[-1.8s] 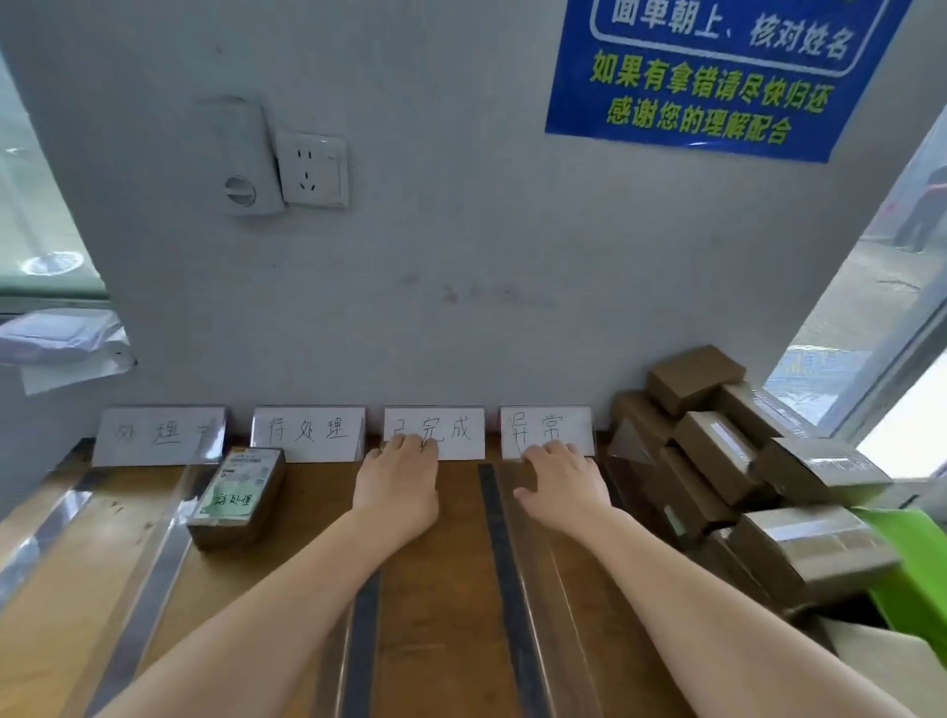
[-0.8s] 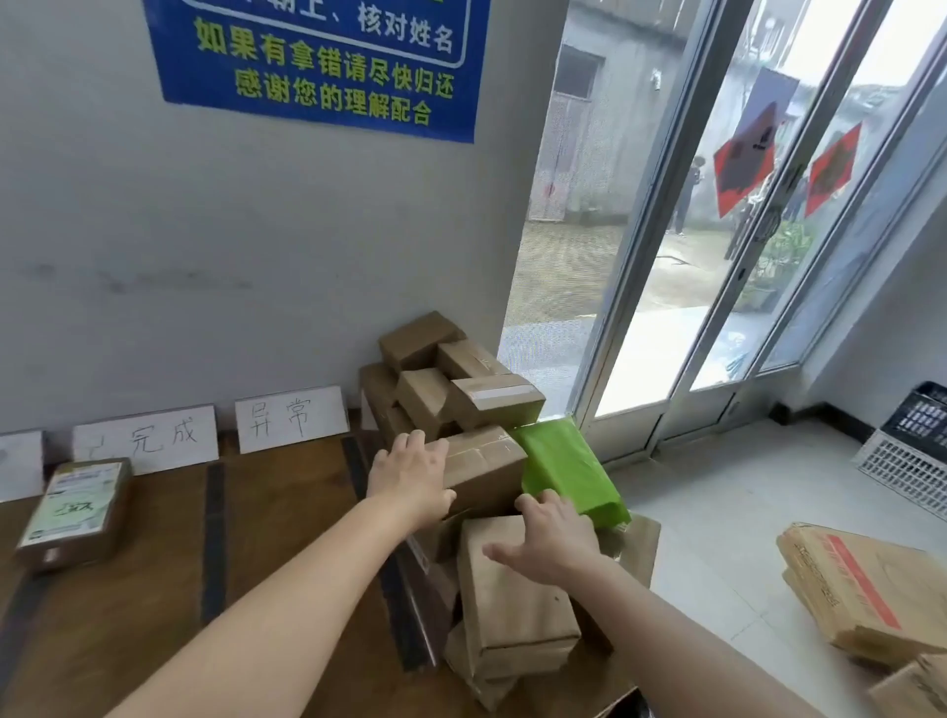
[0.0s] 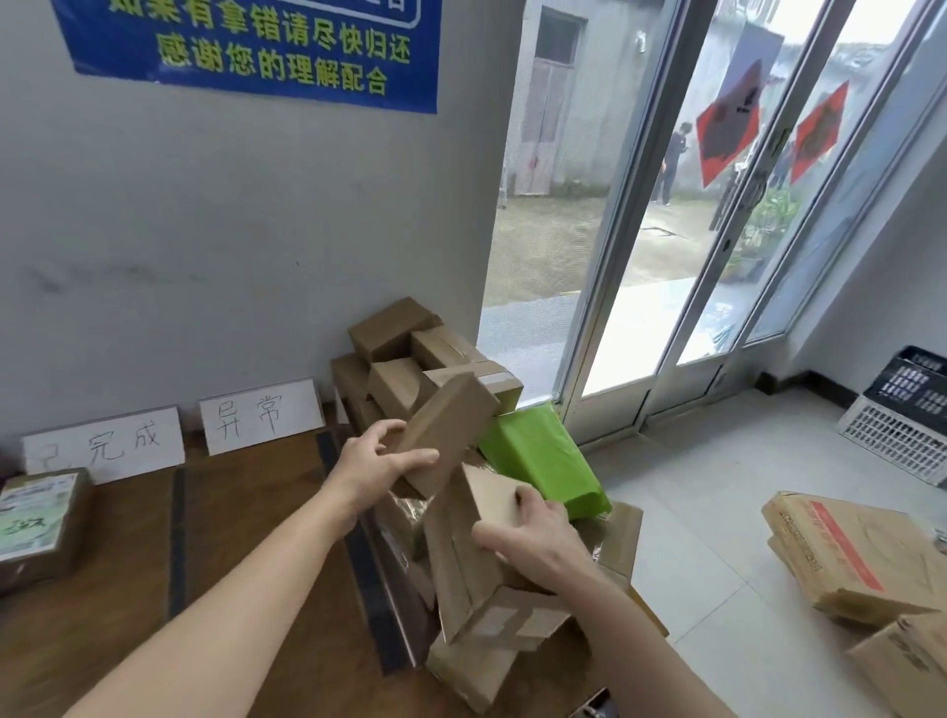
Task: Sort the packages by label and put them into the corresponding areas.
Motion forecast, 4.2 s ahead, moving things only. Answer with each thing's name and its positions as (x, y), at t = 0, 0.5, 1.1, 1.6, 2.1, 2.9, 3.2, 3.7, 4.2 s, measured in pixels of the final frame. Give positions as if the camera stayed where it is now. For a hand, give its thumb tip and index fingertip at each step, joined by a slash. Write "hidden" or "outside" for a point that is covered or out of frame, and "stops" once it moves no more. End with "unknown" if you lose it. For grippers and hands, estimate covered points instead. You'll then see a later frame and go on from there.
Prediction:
cardboard box with yellow 处理中 note: (444, 429) (337, 427) (276, 441) (226, 434) (200, 449) outside outside outside outside
larger cardboard box with green 处理中 note: (491, 560) (456, 470) (378, 495) (326, 492) (301, 503) (11, 581) outside outside outside
left hand: (439, 451)/(410, 426) (285, 452)/(333, 455) (259, 485)/(256, 441) (195, 472)/(236, 452) (169, 486)/(207, 463) outside outside outside outside
right hand: (472, 530)/(509, 488) (501, 447)/(460, 442) (400, 481)/(388, 464) (388, 440)/(356, 462) (312, 494)/(336, 453) (42, 579)/(114, 536) outside outside outside

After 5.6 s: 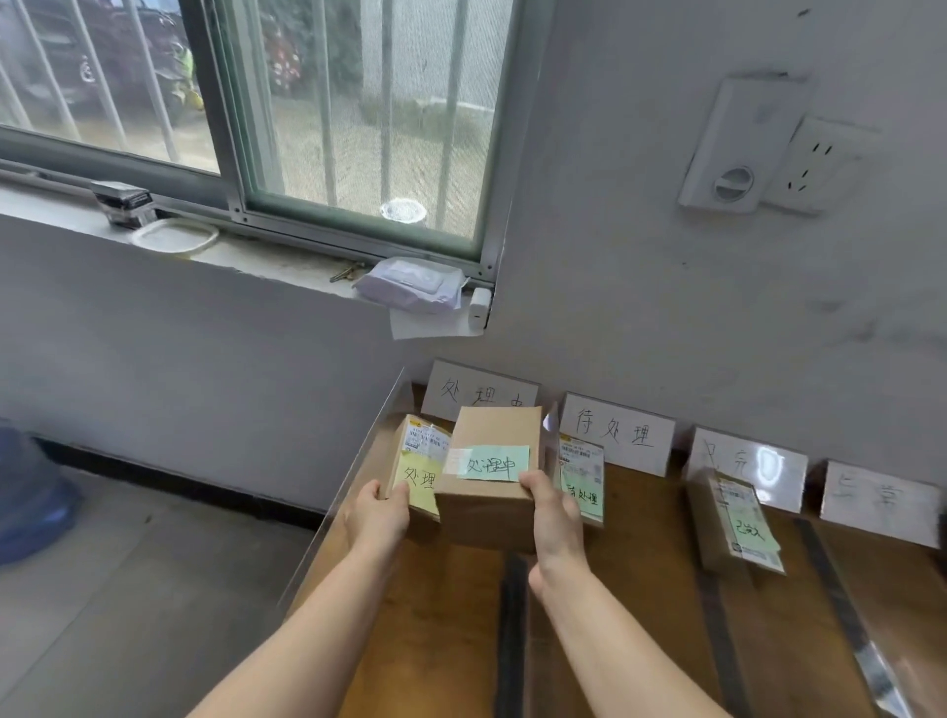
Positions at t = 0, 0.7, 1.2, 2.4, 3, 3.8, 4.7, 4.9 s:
cardboard box with yellow 处理中 note: (419, 466) (425, 486) (432, 486) (439, 473) (440, 459) (430, 455) stops
larger cardboard box with green 处理中 note: (490, 474) (487, 482) (498, 480) (514, 479) (514, 479) (514, 479) (501, 455) (501, 454)
clear plastic divider panel: (352, 496) (310, 527) (320, 522) (343, 513) (344, 517) (358, 499) (365, 466) (365, 466)
left hand: (396, 479)/(376, 485) (391, 490)/(396, 492) (397, 485)/(398, 481) (330, 480)/(321, 458) (347, 471)/(356, 442) (372, 477)/(366, 440) (447, 480)/(433, 449) (450, 478)/(433, 446)
right hand: (520, 473)/(531, 480) (512, 478)/(529, 488) (511, 492)/(539, 461) (375, 500)/(408, 459) (389, 474)/(424, 444) (424, 469)/(433, 434) (501, 494)/(499, 452) (511, 496)/(498, 452)

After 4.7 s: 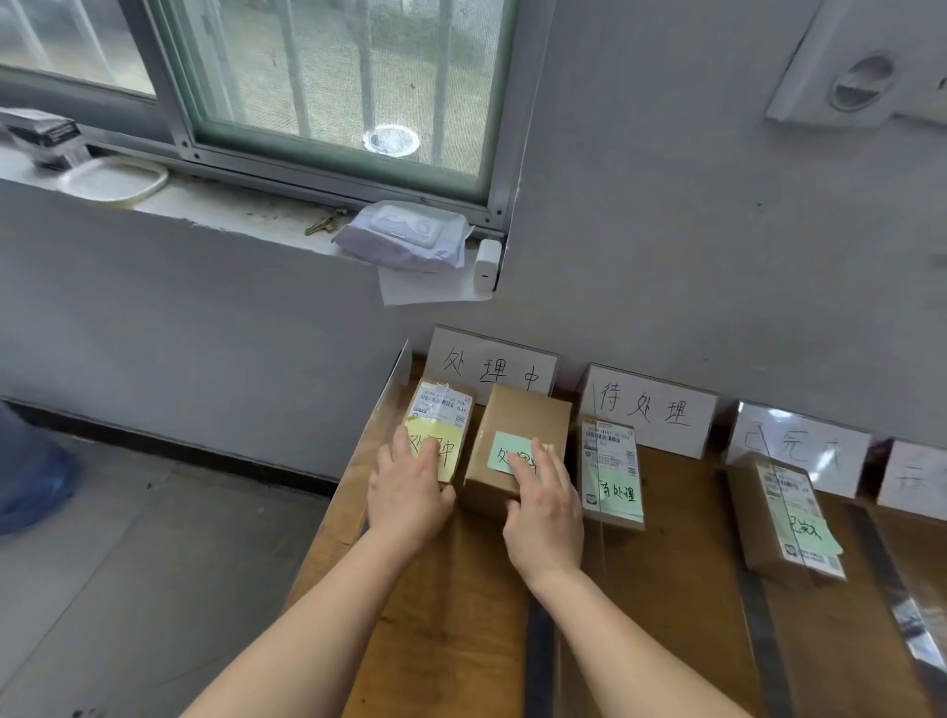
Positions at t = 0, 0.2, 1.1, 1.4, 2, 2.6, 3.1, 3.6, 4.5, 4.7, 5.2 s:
left hand: (452, 476)/(435, 439) (455, 473)/(435, 434) (571, 477)/(577, 440) (784, 573)/(789, 528) outside outside outside outside outside outside outside
right hand: (517, 493)/(513, 443) (528, 496)/(513, 444) (661, 527)/(675, 474) (915, 663)/(931, 594) outside outside outside outside outside outside outside

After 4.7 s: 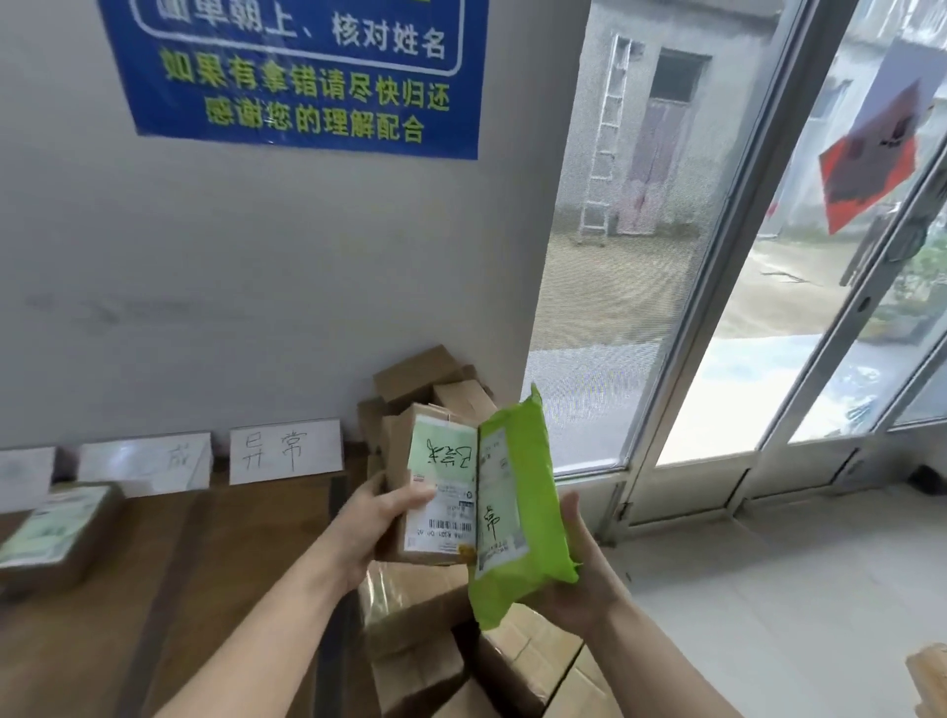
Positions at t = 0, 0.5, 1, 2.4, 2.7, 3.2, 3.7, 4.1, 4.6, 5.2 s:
small cardboard box with green 已完成 note: (432, 486) (349, 512) (135, 574) (69, 527) (95, 512) (100, 511) (57, 491) (122, 525) (143, 524) (135, 525)
green plastic mailer bag: (518, 506) (435, 505) (264, 527) (257, 523) (254, 522) (247, 516) stops
left hand: (448, 496)/(433, 476) (349, 485)/(316, 477) (115, 549)/(58, 542) (20, 562)/(26, 575) (58, 542)/(56, 557) (68, 550)/(60, 559) (7, 532)/(11, 548) (32, 588)/(31, 536) (39, 588)/(47, 541) (32, 558)/(54, 531)
right hand: (553, 496)/(473, 506) (457, 461)/(395, 497) (211, 580)/(249, 540) (246, 534)/(277, 524) (246, 533)/(281, 525) (242, 526)/(293, 495) (50, 515)/(105, 489) (120, 533)/(161, 524) (147, 542)/(182, 527) (99, 520)/(132, 481)

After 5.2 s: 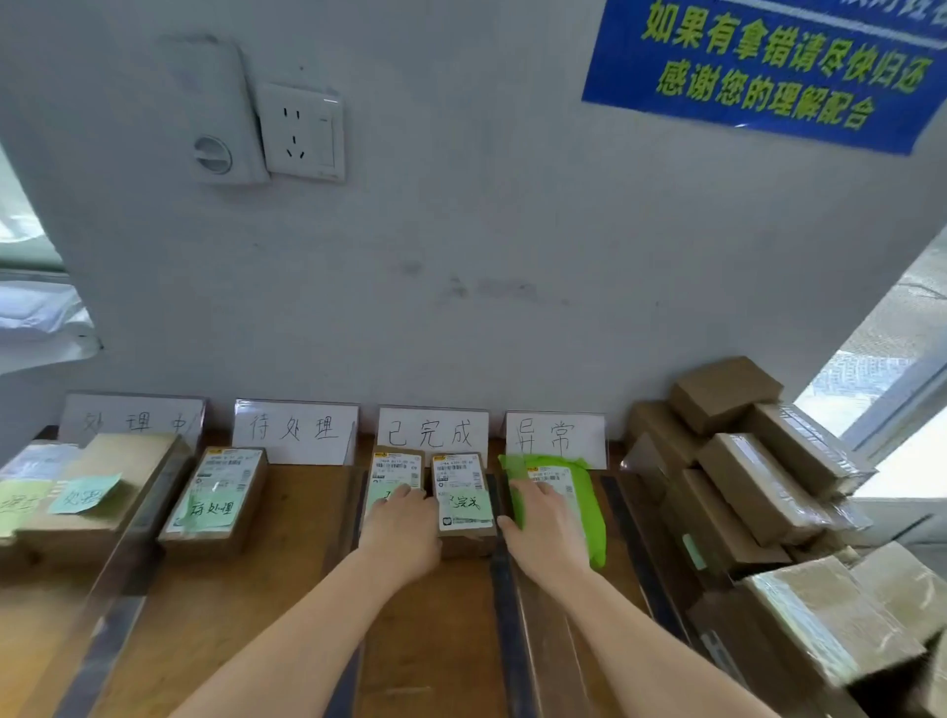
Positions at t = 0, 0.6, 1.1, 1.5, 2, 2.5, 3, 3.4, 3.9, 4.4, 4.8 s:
taped cardboard box with yellow 已完成 note: hidden outside outside outside outside outside outside outside outside outside (734, 709)
small cardboard box with yellow 异常 note: hidden outside outside outside outside outside outside outside outside outside (769, 608)
left hand: (437, 534)/(435, 506) (692, 569)/(676, 529) outside/(942, 648) outside outside outside outside outside outside outside outside/(656, 670)
right hand: (503, 510)/(512, 470) (798, 614)/(795, 567) outside outside outside outside outside outside outside outside (794, 640)/(790, 625)

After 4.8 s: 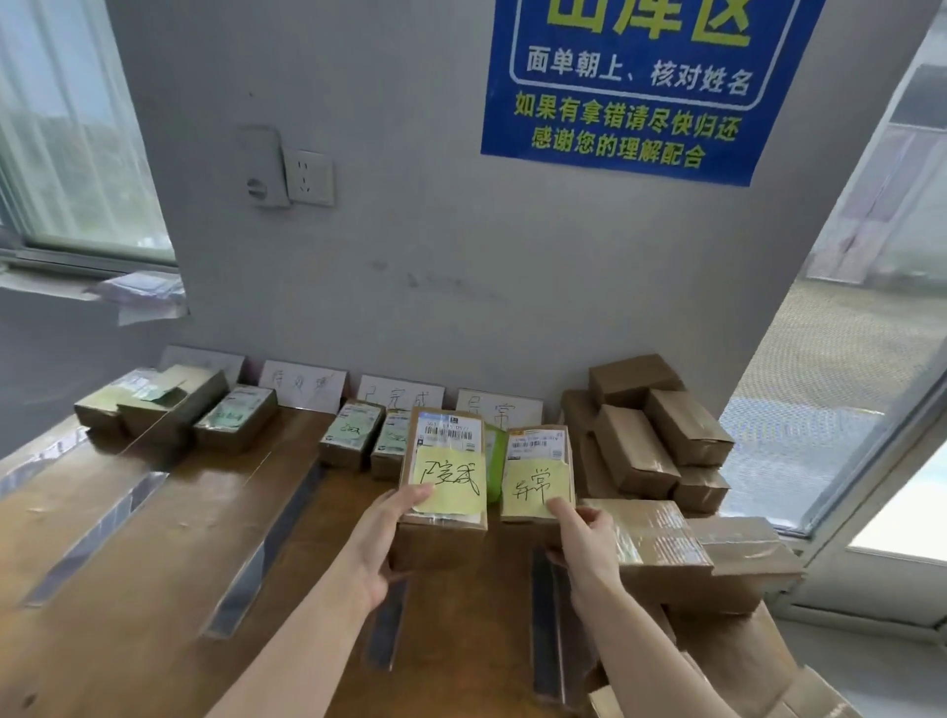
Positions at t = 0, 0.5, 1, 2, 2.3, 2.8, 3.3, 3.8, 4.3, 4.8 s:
taped cardboard box with yellow 已完成 note: (444, 483) (426, 437) (442, 426) (431, 427) (403, 419) (348, 463) (335, 481) (334, 473) (318, 474) (318, 474)
left hand: (441, 489)/(436, 489) (412, 435)/(414, 438) (427, 425)/(431, 425) (425, 421)/(420, 423) (391, 415)/(393, 415) (316, 451)/(322, 454) (298, 477)/(300, 458) (301, 479)/(306, 454) (358, 462)/(363, 446) (541, 525)/(536, 501)
right hand: (549, 499)/(568, 504) (535, 485)/(559, 499) (539, 484)/(555, 490) (481, 414)/(483, 418) (414, 413)/(433, 396) (345, 457)/(379, 452) (318, 492)/(342, 470) (312, 479)/(342, 460) (392, 481)/(417, 464) (594, 571)/(610, 540)

